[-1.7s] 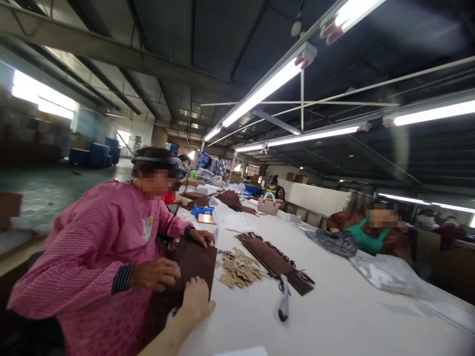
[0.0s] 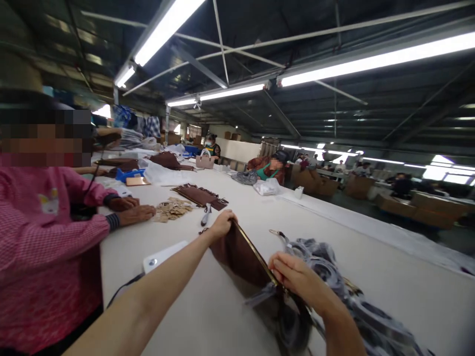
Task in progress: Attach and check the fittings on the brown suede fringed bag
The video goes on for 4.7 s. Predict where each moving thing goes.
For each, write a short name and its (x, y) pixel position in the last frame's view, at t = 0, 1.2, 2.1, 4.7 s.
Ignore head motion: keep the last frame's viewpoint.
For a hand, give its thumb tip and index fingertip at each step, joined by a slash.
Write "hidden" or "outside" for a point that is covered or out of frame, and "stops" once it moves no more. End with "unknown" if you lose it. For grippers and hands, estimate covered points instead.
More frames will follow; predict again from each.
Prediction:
brown suede fringed bag: (249, 269) (260, 284) (260, 290) (262, 286)
left hand: (229, 223)/(237, 223) (234, 318)/(237, 307) (215, 257)/(220, 260) (292, 316)/(312, 313)
right hand: (270, 256)/(269, 270) (263, 331)/(254, 312) outside/(291, 343) (319, 334)/(309, 336)

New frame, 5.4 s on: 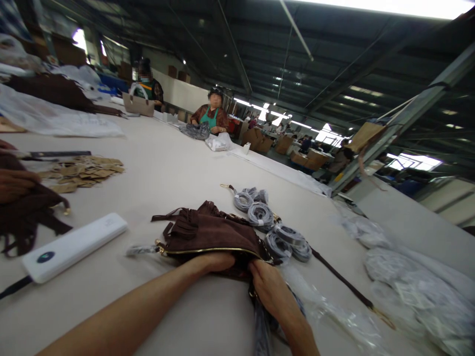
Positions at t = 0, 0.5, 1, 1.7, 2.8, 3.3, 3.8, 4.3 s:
right hand: (254, 264)/(248, 275) (257, 276)/(250, 280) (253, 273)/(245, 278) (256, 258)/(259, 247) (265, 245)/(260, 240) (260, 246)/(252, 246) stops

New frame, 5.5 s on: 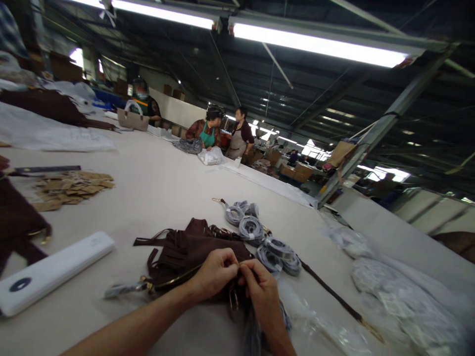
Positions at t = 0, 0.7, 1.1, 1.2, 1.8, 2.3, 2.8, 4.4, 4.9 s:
brown suede fringed bag: (194, 257) (205, 261) (208, 264) (208, 264) (204, 264) (207, 262) (211, 269) (210, 272) (211, 273)
coiled strap in plastic wrap: (281, 318) (281, 318) (281, 318) (281, 318) (281, 318) (281, 318) outside hidden hidden
left hand: (237, 266)/(236, 271) (229, 295)/(226, 293) (222, 297)/(221, 300) (221, 302)/(221, 305) (230, 326)/(252, 311) (212, 309)/(218, 325) (201, 285)/(210, 292) (199, 269)/(193, 276) (199, 275)/(186, 282)
right hand: (242, 265)/(239, 273) (247, 305)/(240, 304) (259, 330)/(248, 332) (260, 334)/(250, 337) (253, 329)/(251, 339) (275, 308)/(260, 301) outside/(199, 318) (236, 286)/(228, 262) (242, 282)/(230, 271)

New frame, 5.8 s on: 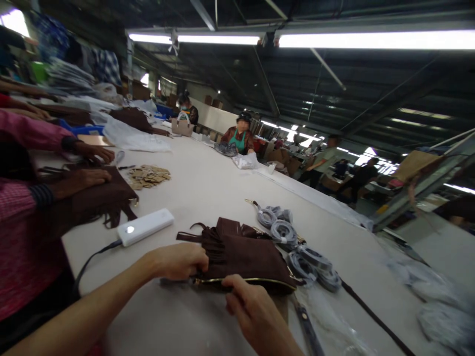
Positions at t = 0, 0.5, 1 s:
left hand: (196, 270)/(206, 278) (186, 282)/(188, 284) (192, 289)/(190, 295)
right hand: (230, 298)/(220, 295) (176, 305)/(177, 303) (183, 300)/(184, 305)

